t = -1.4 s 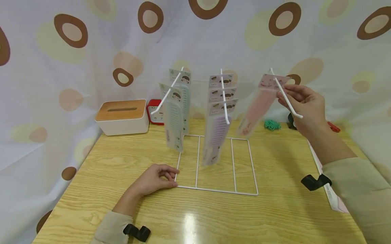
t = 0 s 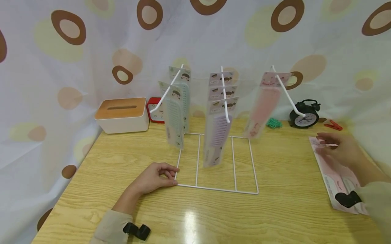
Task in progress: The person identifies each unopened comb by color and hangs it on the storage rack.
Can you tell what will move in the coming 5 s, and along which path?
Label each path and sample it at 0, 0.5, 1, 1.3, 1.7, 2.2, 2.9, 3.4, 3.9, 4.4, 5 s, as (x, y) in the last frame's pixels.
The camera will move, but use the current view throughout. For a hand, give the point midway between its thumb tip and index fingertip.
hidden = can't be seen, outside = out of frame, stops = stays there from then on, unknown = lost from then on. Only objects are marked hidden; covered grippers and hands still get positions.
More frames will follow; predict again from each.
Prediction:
pink comb in clear packaging: (334, 174) (327, 176) (316, 181) (316, 182) (307, 183) (309, 162) (282, 148) (270, 126) (266, 118) stops
right hand: (315, 141) (306, 144) (295, 146) (300, 141) (313, 133) (333, 125) (312, 108) (302, 95) (298, 89) (305, 102) (314, 131)

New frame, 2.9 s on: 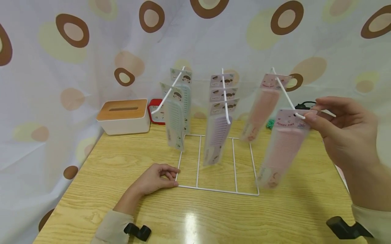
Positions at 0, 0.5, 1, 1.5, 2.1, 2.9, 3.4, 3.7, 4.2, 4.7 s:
pink comb in clear packaging: (282, 149) (270, 127) (267, 120) stops
pink comb in clear packaging: (343, 178) (343, 178) (343, 178) (343, 178) (343, 178) (349, 177) (344, 182) (340, 181) (330, 177) (334, 172)
right hand: (312, 110) (301, 97) (297, 91) (305, 104) (314, 133) (327, 147) (326, 152) (322, 148) (319, 138) (325, 137)

